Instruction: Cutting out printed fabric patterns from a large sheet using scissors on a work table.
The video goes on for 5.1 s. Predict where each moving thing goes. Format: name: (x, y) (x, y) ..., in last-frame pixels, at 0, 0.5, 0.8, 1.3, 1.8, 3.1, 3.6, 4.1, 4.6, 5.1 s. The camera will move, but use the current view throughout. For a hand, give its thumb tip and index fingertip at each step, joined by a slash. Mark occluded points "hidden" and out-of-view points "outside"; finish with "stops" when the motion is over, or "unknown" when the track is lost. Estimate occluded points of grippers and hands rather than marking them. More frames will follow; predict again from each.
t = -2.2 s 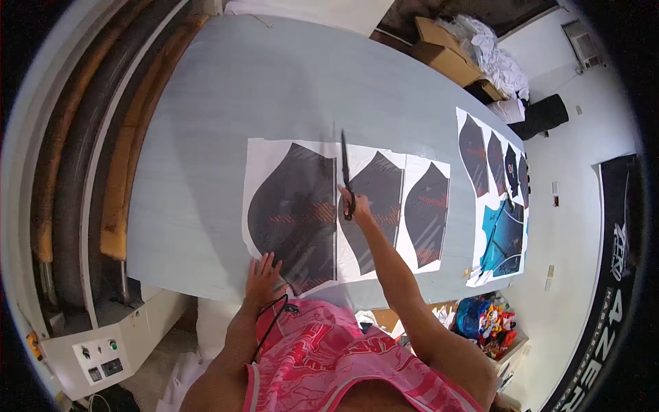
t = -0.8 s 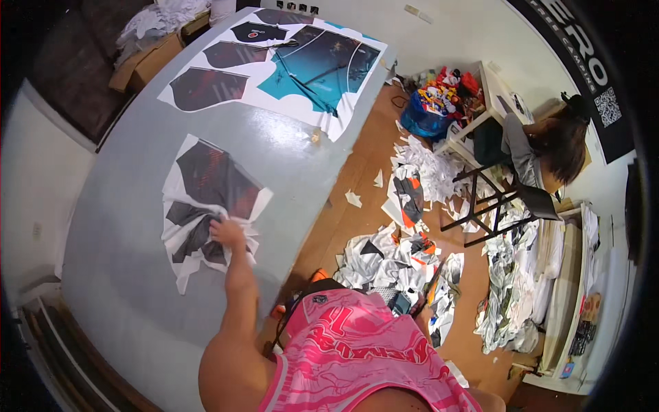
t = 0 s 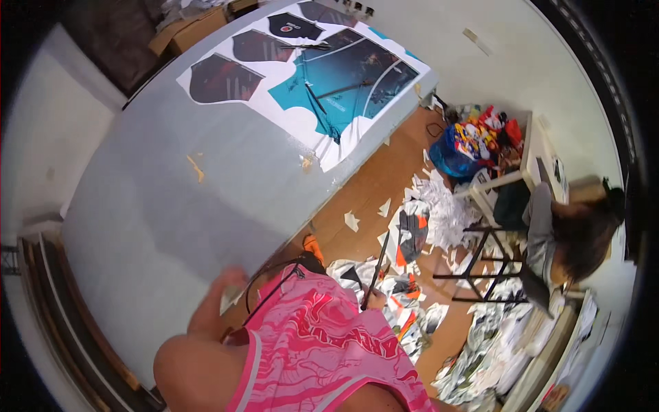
large black scissors: (375, 278) (359, 198) (321, 125) (203, 65) (183, 71) (170, 74) (159, 82) (263, 87) (384, 94) (403, 101)
large teal jersey print sheet: (319, 77) (319, 77) (319, 77) (295, 78) (286, 78) (276, 90) (270, 86) (280, 97) (314, 85) (314, 85)
left hand: (244, 283)/(245, 276) (286, 226)/(280, 222) (318, 178)/(313, 169) (343, 153)/(326, 141) (318, 164)/(296, 158) (288, 207)/(291, 210) (297, 220)/(299, 221) (240, 285)/(232, 293) (253, 222)/(232, 232) (293, 185)/(272, 190)
right hand: (364, 290)/(364, 299) (361, 225)/(363, 228) (336, 138)/(341, 141) (209, 68)/(214, 61) (191, 72)/(191, 64) (178, 74)/(179, 68) (169, 79)/(168, 76) (275, 88)/(273, 88) (385, 109)/(387, 105) (400, 116)/(402, 113)

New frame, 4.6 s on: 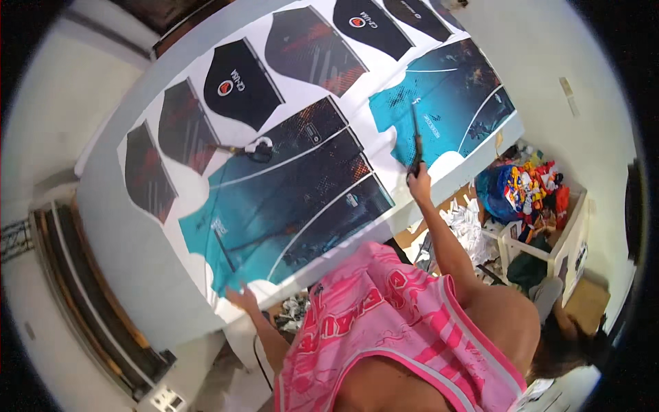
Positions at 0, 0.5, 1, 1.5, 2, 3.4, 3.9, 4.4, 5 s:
large black scissors: (417, 147) (443, 155) (444, 161) (429, 164) (496, 134) (502, 134) (503, 128) (505, 151) (490, 134)
large teal jersey print sheet: (314, 139) (314, 139) (314, 139) (314, 139) (395, 88) (419, 74) (420, 83) (391, 90) (403, 62)
dark T-shaped metal tool: (239, 246) (239, 246) (241, 246) (213, 234) (454, 97) (484, 77) (479, 78) (432, 63) outside
left hand: (241, 281)/(225, 285) (277, 258)/(258, 259) (253, 236)/(255, 246) (228, 234)/(228, 235) (422, 117)/(417, 111) (454, 91)/(450, 89) (448, 87)/(445, 86) (400, 87)/(396, 84) outside
right hand: (410, 173)/(415, 166) (430, 177)/(435, 170) (434, 180)/(437, 176) (419, 188)/(425, 186) (484, 142)/(488, 144) (502, 153)/(506, 148) (498, 140)/(504, 139) (499, 168)/(501, 165) (484, 145)/(487, 147)

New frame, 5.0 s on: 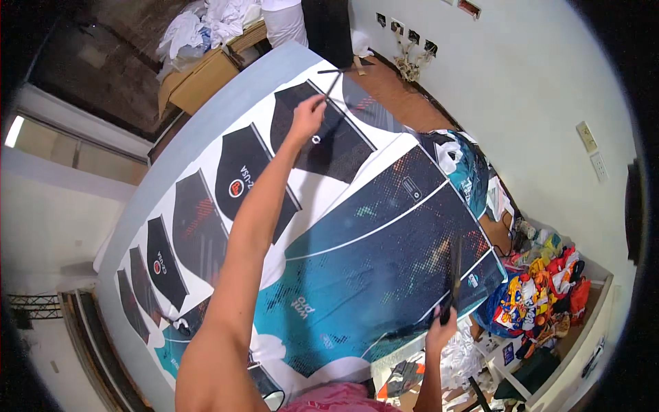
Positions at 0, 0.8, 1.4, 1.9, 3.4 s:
large black scissors: (454, 288) (456, 319) (463, 280) (455, 281) (147, 264)
large teal jersey print sheet: (293, 242) (301, 232) (299, 240) (277, 249) (222, 279)
dark T-shaped metal tool: (335, 82) (308, 80) (307, 94) (335, 154) (256, 251)
left hand: (324, 106)/(324, 100) (302, 103)/(298, 94) (307, 127)/(303, 118) (336, 207)/(330, 193) (208, 395)/(200, 398)
right hand: (439, 309)/(446, 308) (440, 333)/(440, 336) (447, 297)/(457, 288) (445, 308)/(461, 295) (150, 271)/(155, 267)

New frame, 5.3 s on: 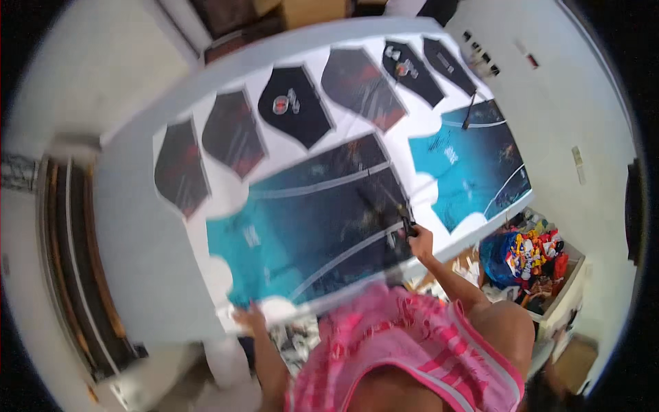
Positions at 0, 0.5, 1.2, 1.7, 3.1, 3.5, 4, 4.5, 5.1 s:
large black scissors: (404, 213) (413, 307) (434, 296) (427, 293) (420, 279) (415, 274) (413, 266) (410, 253) (405, 237)
large teal jersey print sheet: (335, 175) (332, 195) (348, 200) stops
left hand: (255, 301)/(242, 300) (247, 303)/(221, 311) (293, 298)/(273, 290) (357, 308)/(356, 287) (387, 288)/(397, 269) unknown
right hand: (401, 232)/(409, 232) (405, 324)/(409, 331) (430, 313)/(433, 321) (427, 313)/(428, 316) (421, 296)/(427, 304) (414, 288)/(421, 296) (411, 276)/(413, 286) (409, 260)/(408, 270) (402, 246)/(412, 257)

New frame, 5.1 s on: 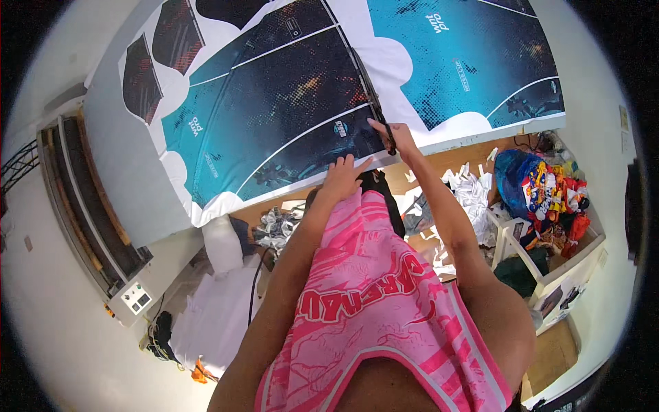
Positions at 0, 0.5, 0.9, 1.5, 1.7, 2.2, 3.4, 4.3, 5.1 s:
large black scissors: (378, 111) (369, 88) (362, 68) (355, 44) (349, 36) (376, 66) (351, 2) outside outside
left hand: (360, 181)/(372, 157) (358, 183)/(370, 159) (360, 184)/(371, 160) (361, 184)/(372, 159) (361, 184)/(372, 160) (369, 125)/(365, 113) (371, 83)/(360, 61) unknown
right hand: (371, 123)/(386, 138) (361, 96)/(374, 112) (354, 75)/(368, 91) (345, 50)/(362, 64) (341, 42)/(355, 56) (375, 75)/(390, 95) (359, 11)/(383, 17) (342, 1)/(361, 5) (309, 6)/(327, 10)

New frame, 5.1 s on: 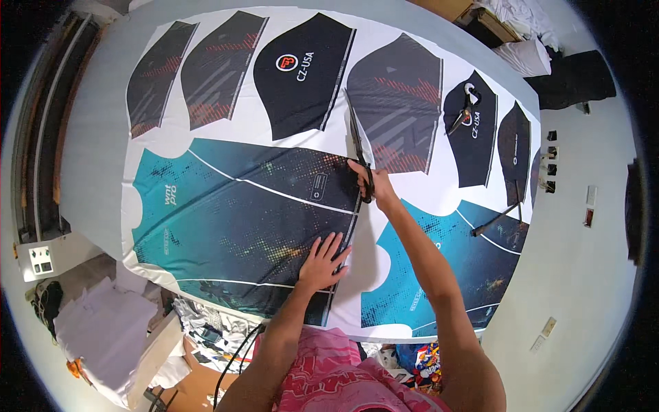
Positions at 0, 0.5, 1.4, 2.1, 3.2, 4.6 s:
large black scissors: (360, 154) (344, 139) (338, 97) (349, 76) (375, 233) (219, 272)
right hand: (351, 165)/(362, 181) (334, 144)/(341, 162) (328, 101)/(335, 120) (338, 75)/(348, 92) (351, 247)/(348, 259) (216, 289)/(224, 283)

